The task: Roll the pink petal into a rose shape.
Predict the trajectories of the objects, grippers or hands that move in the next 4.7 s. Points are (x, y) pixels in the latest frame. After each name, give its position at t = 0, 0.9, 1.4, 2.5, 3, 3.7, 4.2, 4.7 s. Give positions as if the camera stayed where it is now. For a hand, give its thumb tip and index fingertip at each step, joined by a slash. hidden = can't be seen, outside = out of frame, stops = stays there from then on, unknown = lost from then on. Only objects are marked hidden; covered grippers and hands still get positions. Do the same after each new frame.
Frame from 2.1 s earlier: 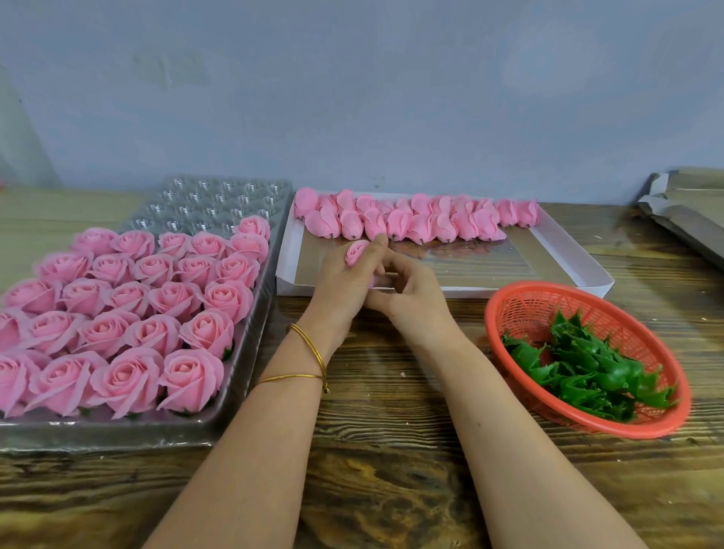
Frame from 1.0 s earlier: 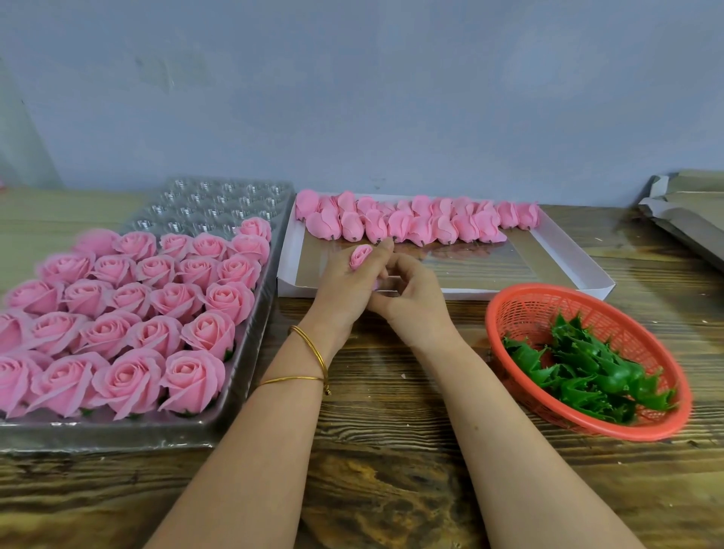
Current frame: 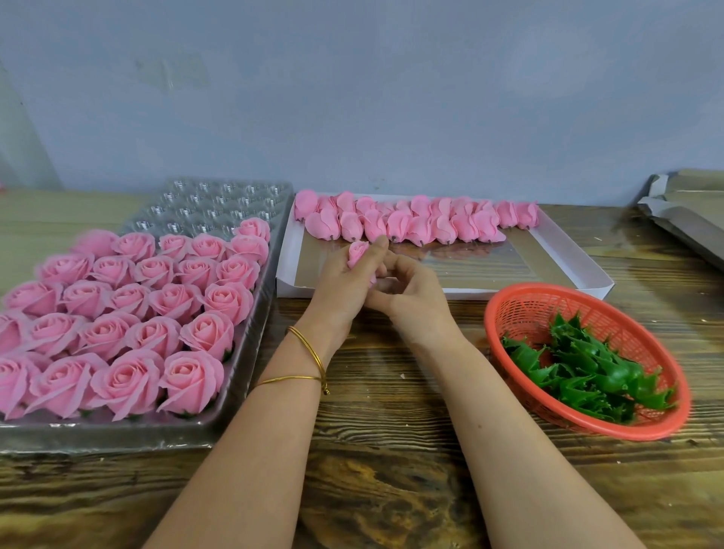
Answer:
pink rose bud: (358, 252) (367, 261) (371, 273) (359, 259) (357, 256) (355, 256) (355, 261) (359, 261)
left hand: (389, 235)/(389, 261) (394, 249)/(394, 268) (408, 258)/(414, 258) (384, 241)/(383, 271) (388, 240)/(388, 262) (381, 234)/(386, 270) (394, 241)/(379, 282) (389, 239)/(389, 279)
right hand: (354, 296)/(358, 273) (381, 253)/(384, 251) (373, 258)/(378, 256) (393, 262)/(381, 259) (356, 294)/(363, 268) (354, 301)/(361, 272) (358, 294)/(350, 268) (358, 296)/(360, 270)

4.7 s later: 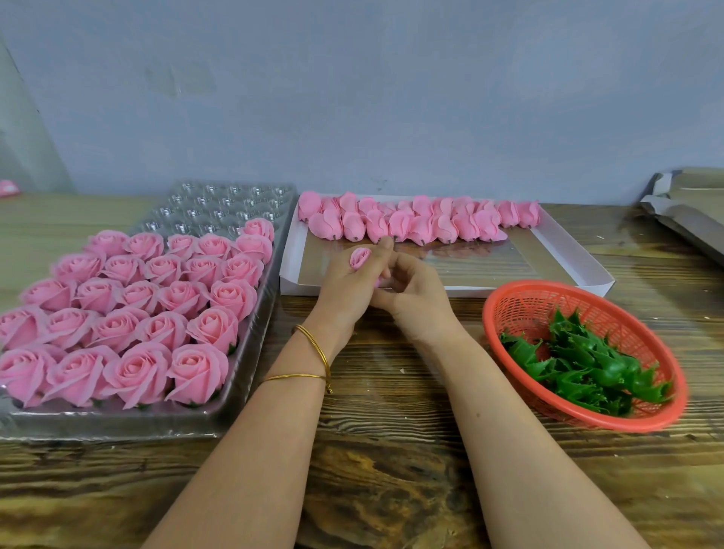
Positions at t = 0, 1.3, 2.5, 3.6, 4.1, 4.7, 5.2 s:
pink rose bud: (360, 258) (356, 257) (369, 265) (368, 276) (358, 257) stops
left hand: (389, 237)/(388, 275) (388, 237)/(383, 280) (398, 252)/(414, 252) (405, 257)/(412, 277) (381, 237)/(378, 269) (394, 237)/(395, 263) (385, 230)/(385, 274)
right hand: (359, 293)/(360, 267) (362, 298)/(355, 273) (372, 253)/(375, 252) (370, 269)/(378, 256) (369, 288)/(374, 269) (361, 291)/(356, 269) (359, 301)/(356, 273)

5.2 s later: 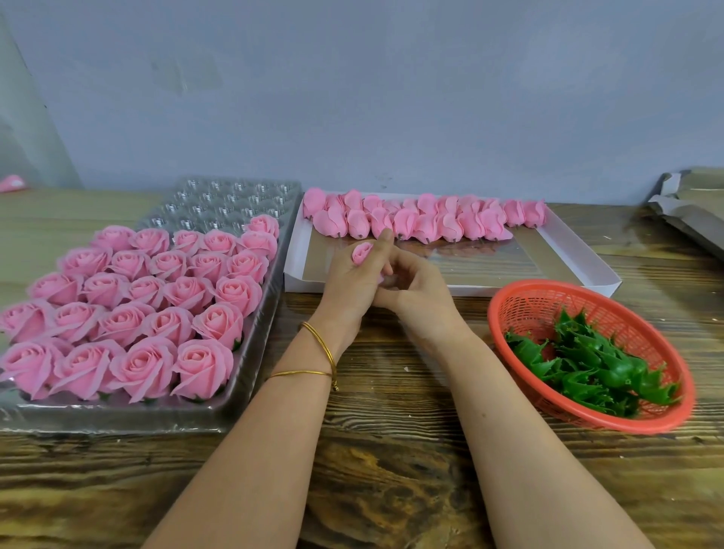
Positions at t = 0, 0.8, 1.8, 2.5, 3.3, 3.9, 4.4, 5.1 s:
pink rose bud: (362, 254) (359, 252) (360, 251) (362, 252) (364, 255) (366, 254) (361, 255) (366, 268)
left hand: (391, 228)/(390, 272) (389, 229)/(389, 270) (387, 229)/(386, 271) (397, 235)/(397, 266) (401, 239)/(401, 268) (397, 234)/(400, 267) (397, 239)/(401, 256) (401, 249)/(395, 269)
right hand: (364, 299)/(361, 271) (362, 293)/(358, 269) (361, 293)/(362, 263) (365, 289)/(359, 267) (366, 292)/(359, 267) (367, 291)/(368, 267) (372, 288)/(368, 256) (369, 259)/(384, 242)

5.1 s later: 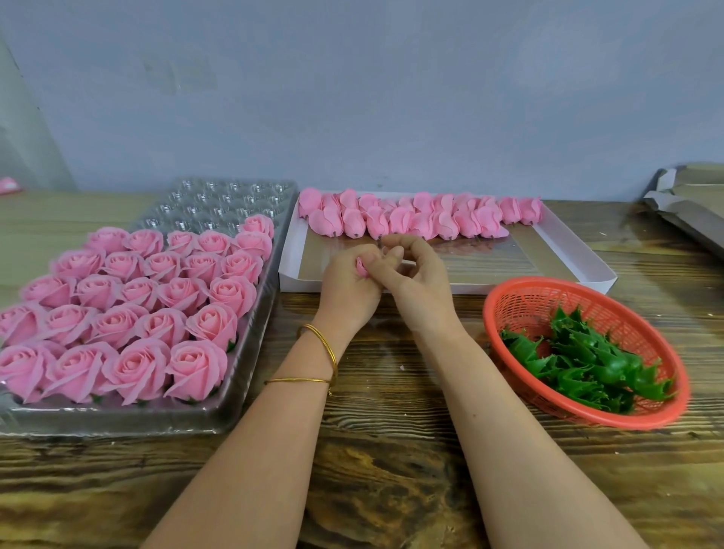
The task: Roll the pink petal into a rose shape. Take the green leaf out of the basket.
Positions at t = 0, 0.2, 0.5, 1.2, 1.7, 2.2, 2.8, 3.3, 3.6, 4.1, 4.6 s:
left hand: (396, 247)/(390, 267) (400, 246)/(391, 270) (395, 250)/(399, 267) (381, 248)/(362, 282) (381, 246)/(374, 277) (379, 247)/(368, 281) (382, 246)/(371, 280) (383, 248)/(370, 275) (384, 247)/(372, 276) (382, 247)/(372, 276) (384, 247)/(378, 278)
right hand: (363, 258)/(379, 241) (364, 261)/(378, 241) (366, 255)/(375, 247) (512, 264)/(491, 259) (512, 333)/(492, 320) (510, 339)/(499, 332) (504, 296)/(508, 300) (542, 284)/(534, 289) (547, 289)/(515, 283) (522, 267)/(528, 282) (551, 253)/(541, 257)

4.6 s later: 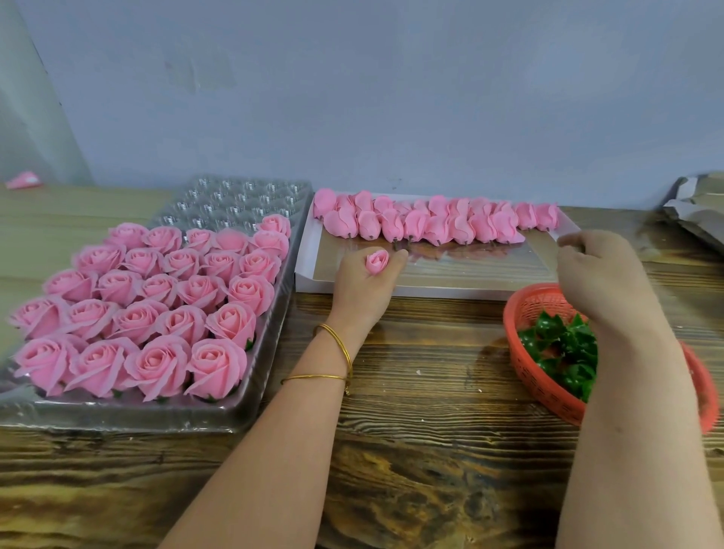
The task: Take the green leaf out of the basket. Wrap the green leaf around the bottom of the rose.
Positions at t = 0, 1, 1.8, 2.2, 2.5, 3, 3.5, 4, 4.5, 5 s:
pink rose bud: (377, 261) (358, 258) (363, 258) stops
green plastic leaf: hidden (411, 269) (382, 280) (386, 277) stops
left hand: (402, 250)/(395, 281) (371, 227)/(384, 261) (369, 222)/(394, 251) (376, 223)/(399, 256) (376, 222)/(399, 257) (376, 221)/(400, 259) (383, 225)/(406, 259) (383, 224)/(401, 258) (376, 223)/(400, 249) (374, 220)/(401, 247)
right hand: (574, 261)/(562, 264) (405, 268)/(404, 256) (370, 290)/(380, 278) (368, 289)/(376, 271) (369, 292)/(380, 272) (367, 294)/(381, 267) (367, 290)/(384, 266) (381, 285)/(382, 271) (373, 293)/(376, 275) (374, 289)/(383, 275)

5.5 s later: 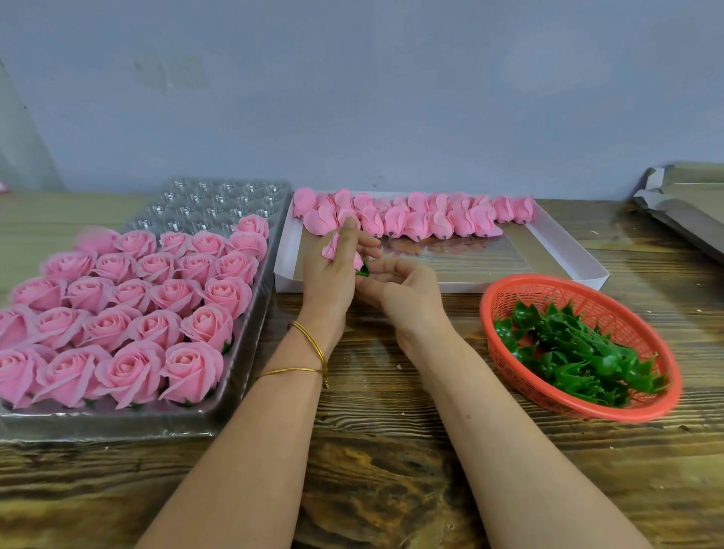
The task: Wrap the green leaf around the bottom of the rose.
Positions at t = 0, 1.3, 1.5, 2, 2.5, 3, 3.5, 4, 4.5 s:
left hand: (350, 218)/(377, 245) (351, 215)/(377, 247) (352, 216)/(378, 246) (355, 219)/(380, 247) (356, 219)/(384, 246) (353, 218)/(381, 243) (357, 219)/(387, 234) (358, 220)/(387, 234) (354, 222)/(366, 261)
right hand: (350, 285)/(361, 270) (363, 270)/(363, 265) (361, 272)/(362, 264) (358, 272)/(361, 267) (358, 274)/(359, 259) (362, 267)/(358, 260) (359, 273)/(351, 261) (355, 281)/(350, 257) (352, 279)/(347, 267)

